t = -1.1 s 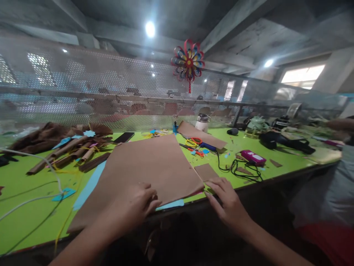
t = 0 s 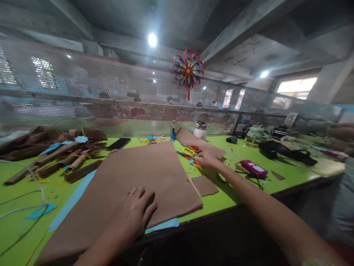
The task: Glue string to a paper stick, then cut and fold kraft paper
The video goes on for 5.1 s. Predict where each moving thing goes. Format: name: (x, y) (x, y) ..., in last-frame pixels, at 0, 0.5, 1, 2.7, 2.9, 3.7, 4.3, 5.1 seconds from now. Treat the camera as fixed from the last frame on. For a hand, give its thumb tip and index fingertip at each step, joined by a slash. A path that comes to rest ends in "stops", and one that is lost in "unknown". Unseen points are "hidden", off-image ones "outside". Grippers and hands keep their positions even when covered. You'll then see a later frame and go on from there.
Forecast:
large brown kraft paper sheet: (136, 188) (136, 188) (140, 187) hidden (140, 185) (148, 184) stops
orange and black utility knife: (190, 158) (201, 158) (228, 197) (227, 175) (226, 175) (231, 210) (237, 224) (231, 228)
left hand: (155, 201)/(154, 199) (157, 205)/(155, 201) (167, 215)/(163, 203) unknown
right hand: (195, 158)/(199, 162) (207, 161)/(210, 164) (239, 202)/(237, 203) (237, 177)/(228, 178) (234, 176)/(225, 177) (237, 218)/(224, 207) (242, 234)/(226, 218) (235, 237)/(220, 221)

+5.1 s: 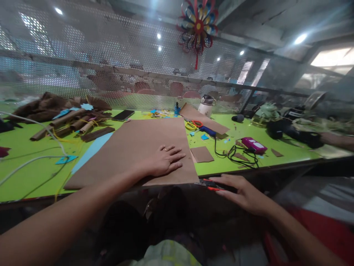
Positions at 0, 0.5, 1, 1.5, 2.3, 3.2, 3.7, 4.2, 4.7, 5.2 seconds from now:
large brown kraft paper sheet: (147, 150) (146, 149) (145, 149) (144, 150) (145, 152) (149, 151) (153, 156) (153, 156) (155, 157) (156, 158)
orange and black utility knife: (216, 185) (210, 188) (205, 191) (195, 191) (169, 195) (171, 195) (173, 195) (167, 199) (150, 201) (133, 206)
right hand: (217, 192)/(208, 181) (213, 195)/(204, 184) (209, 201)/(200, 188) (197, 200)/(189, 189) (168, 208)/(158, 194) (170, 207)/(159, 197) (169, 207)/(162, 195) (163, 213)/(156, 200) (140, 219)/(132, 206) (123, 223)/(112, 213)

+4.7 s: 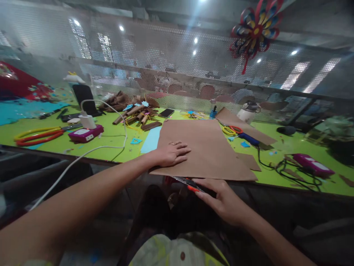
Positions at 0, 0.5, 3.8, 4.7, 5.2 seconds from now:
large brown kraft paper sheet: (200, 150) (201, 150) (213, 56) (189, 132) (192, 145)
orange and black utility knife: (194, 185) (179, 186) (264, 151) stops
right hand: (197, 194)/(188, 183) (184, 193)/(175, 183) outside/(333, 94) (215, 180)/(211, 161) (223, 177)/(219, 167)

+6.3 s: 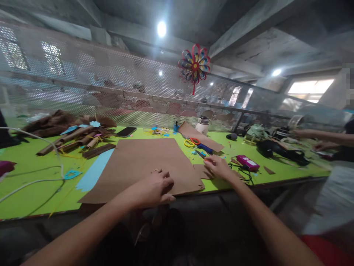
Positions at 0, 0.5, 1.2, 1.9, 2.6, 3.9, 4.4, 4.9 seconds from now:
orange and black utility knife: (205, 156) (217, 156) (232, 189) (228, 197) (225, 194) (223, 182) (219, 179) (219, 181)
left hand: (175, 199)/(170, 191) (173, 182)/(172, 188) (170, 177)/(168, 186) (174, 194)/(172, 186) (173, 193)/(172, 184) (161, 175)/(160, 184) stops
right hand: (205, 164)/(203, 162) (216, 160)/(212, 155) (238, 194)/(228, 185) (235, 203)/(225, 194) (233, 202)/(223, 191) (229, 188)/(222, 182) (225, 185)/(218, 179) (224, 186)/(218, 182)

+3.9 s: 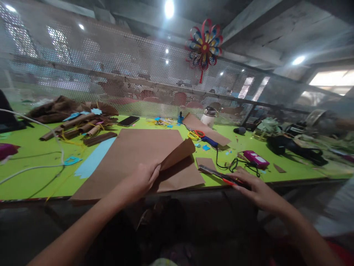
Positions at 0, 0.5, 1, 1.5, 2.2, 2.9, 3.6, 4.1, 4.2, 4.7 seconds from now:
orange and black utility knife: (226, 178) (222, 175) (222, 177) (222, 179) (220, 177) (229, 191) (223, 197) (226, 201) (222, 201) (214, 195)
left hand: (160, 167)/(158, 176) (160, 168)/(158, 176) (160, 168)/(158, 176) (160, 170)/(158, 178) (180, 188)/(172, 178) (155, 184)/(158, 185) (197, 181)/(183, 184) unknown
right hand: (233, 184)/(225, 177) (229, 181)/(221, 175) (227, 183)/(220, 177) (227, 184)/(218, 177) (226, 181)/(213, 173) (237, 199)/(226, 186) (231, 206)/(218, 193) (236, 210)/(223, 197) (232, 210)/(218, 198) (239, 218)/(216, 196)

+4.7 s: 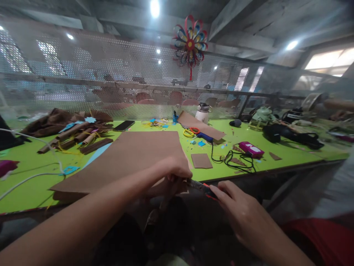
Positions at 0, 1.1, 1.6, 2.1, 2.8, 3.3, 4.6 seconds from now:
orange and black utility knife: (206, 189) (209, 185) (209, 186) (201, 185) (205, 178) (206, 177) (207, 196)
left hand: (190, 179)/(183, 181) (174, 170)/(175, 171) unknown
right hand: (231, 208)/(208, 190) (221, 194)/(210, 184) (221, 197)/(210, 187) (216, 200)/(202, 186) (211, 182)/(201, 179) (211, 179)/(202, 177) (211, 203)/(201, 191)

